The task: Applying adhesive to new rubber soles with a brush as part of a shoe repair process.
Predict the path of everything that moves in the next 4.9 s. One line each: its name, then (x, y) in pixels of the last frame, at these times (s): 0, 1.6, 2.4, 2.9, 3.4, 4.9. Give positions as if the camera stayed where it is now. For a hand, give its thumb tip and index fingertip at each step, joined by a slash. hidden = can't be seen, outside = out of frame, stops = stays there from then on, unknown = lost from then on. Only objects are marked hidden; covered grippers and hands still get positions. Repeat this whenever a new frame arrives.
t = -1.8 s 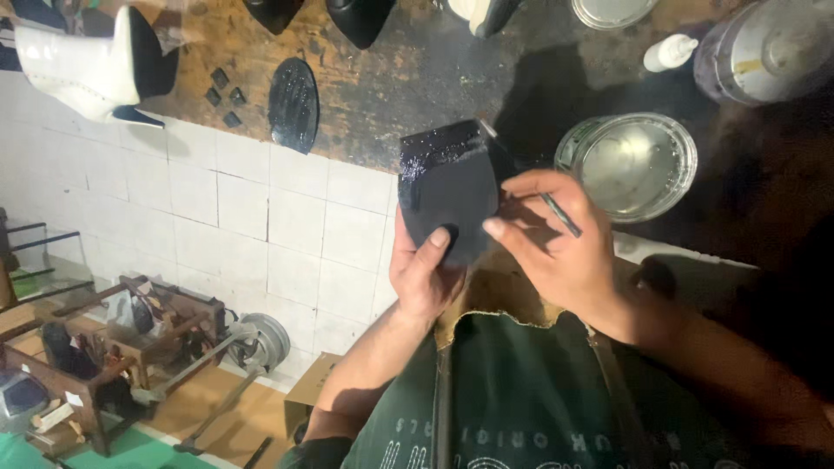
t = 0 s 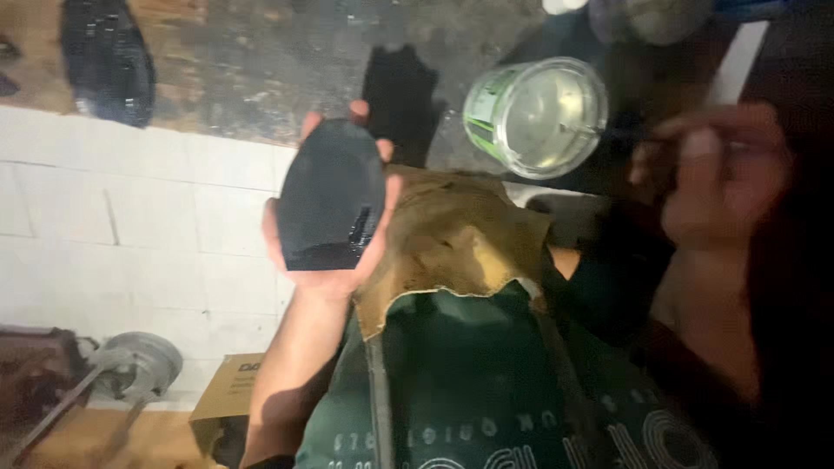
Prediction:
black rubber half sole: (331, 198) (344, 192) (342, 194) (343, 193) (349, 191) (340, 199)
thin dark-handled brush: (662, 138) (597, 233) (399, 298) (370, 301) (371, 283) (390, 260)
left hand: (281, 203)/(318, 133) (282, 206)/(350, 106) (280, 208)/(342, 102) (301, 198)/(336, 105) (311, 199)/(344, 125) (285, 208)/(342, 111)
right hand: (699, 127)/(688, 129) (650, 207)/(612, 186) (408, 313)/(389, 296) (378, 319)/(365, 301) (376, 298)/(368, 282) (399, 283)/(388, 274)

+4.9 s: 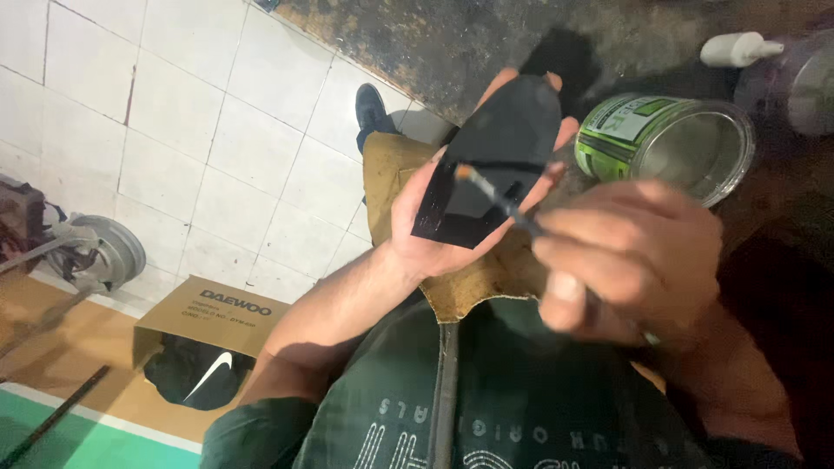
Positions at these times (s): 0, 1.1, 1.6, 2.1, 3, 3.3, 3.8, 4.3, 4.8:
black rubber half sole: (487, 164) (487, 167) (488, 166) (483, 180) (461, 169) (465, 172) (484, 171) (486, 178) (480, 174)
thin dark-handled brush: (553, 245) (524, 278) (548, 261) (757, 252) (776, 186) (775, 184) (827, 204) (635, 275) (584, 240)
left hand: (451, 151)/(516, 77) (461, 148)/(510, 79) (448, 153)/(509, 80) (436, 167)/(518, 94) (438, 145)/(512, 107) (447, 143)/(520, 103) (467, 137)/(534, 88) (488, 130)/(533, 82) (478, 135)/(520, 76)
right hand: (553, 271)/(545, 258) (537, 298)/(510, 277) (556, 279)/(534, 261) (789, 268)/(703, 268) (804, 180)/(780, 180) outside/(803, 183) outside (653, 311)/(643, 290) (585, 259)/(576, 242)

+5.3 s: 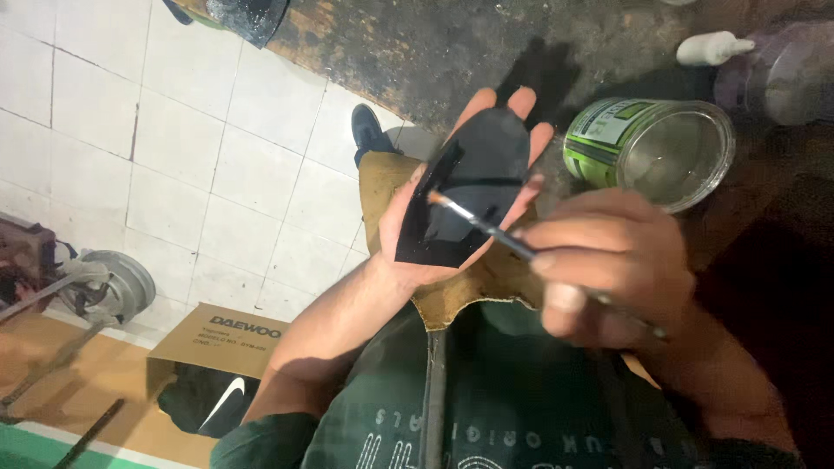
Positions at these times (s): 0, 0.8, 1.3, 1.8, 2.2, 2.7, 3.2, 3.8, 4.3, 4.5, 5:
black rubber half sole: (463, 189) (464, 188) (463, 182) (463, 179) (462, 176) (463, 179) (463, 180) (462, 183) (461, 176) stops
thin dark-handled brush: (545, 263) (557, 215) (554, 213) (559, 212) (549, 198) (559, 190) (568, 194) (540, 215) (538, 212) (555, 166) (575, 95)
left hand: (457, 156)/(489, 96) (430, 158)/(487, 94) (424, 154)/(485, 94) (425, 154)/(487, 93) (424, 152)/(483, 91) (421, 151)/(492, 96) (419, 156)/(493, 102) (421, 158)/(490, 102) (420, 151)/(494, 103) (419, 146)/(494, 102) (402, 143)/(469, 92)
right hand: (556, 283)/(546, 263) (561, 242)/(551, 221) (555, 241)/(552, 223) (557, 232)/(556, 216) (546, 224)/(549, 205) (557, 211)/(551, 191) (569, 212)/(564, 194) (553, 225)/(544, 207) (551, 228)/(537, 205) (562, 183)/(551, 158) (520, 145)/(545, 113)

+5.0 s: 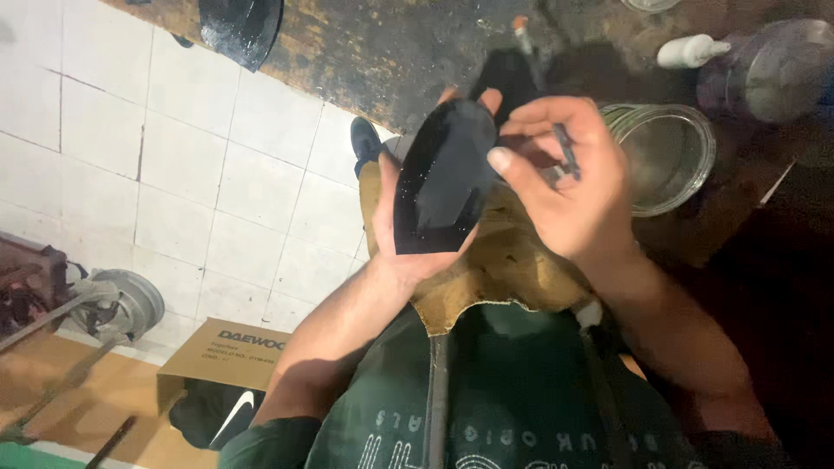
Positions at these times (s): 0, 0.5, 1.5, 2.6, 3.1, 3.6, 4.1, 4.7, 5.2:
black rubber half sole: (444, 179) (450, 195) (413, 182) (436, 179) (440, 182) (423, 191) (427, 196) (420, 198) (420, 197)
thin dark-handled brush: (549, 102) (489, 103) (741, 168) (727, 174) (821, 214) (566, 260) (463, 236) (441, 228) (431, 226)
left hand: (387, 154)/(452, 102) (420, 163)/(477, 164) (361, 154)/(451, 105) (377, 143)/(456, 102) (387, 146)/(475, 100) (379, 155)/(468, 96) (379, 159)/(476, 103) (368, 159)/(468, 103) (365, 161)/(464, 100)
right hand: (499, 151)/(522, 120) (465, 161)/(471, 143) (786, 197)/(742, 209) (765, 157)/(733, 170) outside/(825, 233) (627, 291)/(574, 265) (476, 247)/(451, 237) (449, 250)/(434, 233) (440, 247)/(426, 231)

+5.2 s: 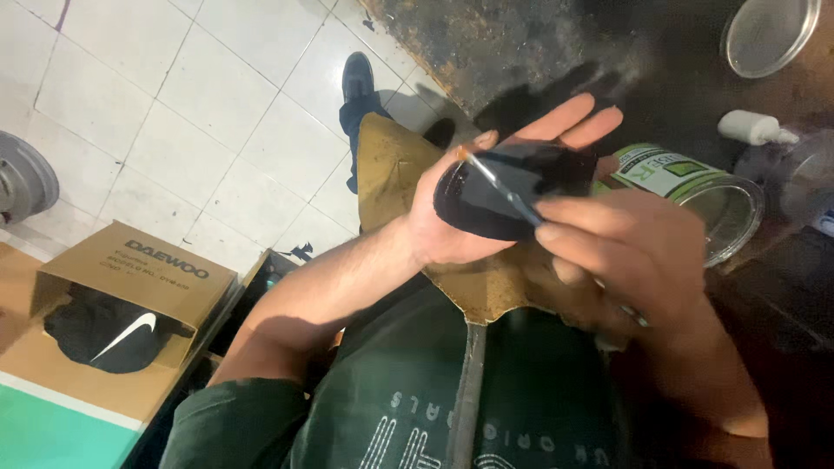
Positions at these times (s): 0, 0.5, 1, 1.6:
thin dark-handled brush: (551, 234) (553, 234) (568, 235) (561, 277)
right hand: (557, 260)/(540, 237) (558, 257)/(542, 237) (572, 258)/(550, 241) (569, 288)/(550, 272)

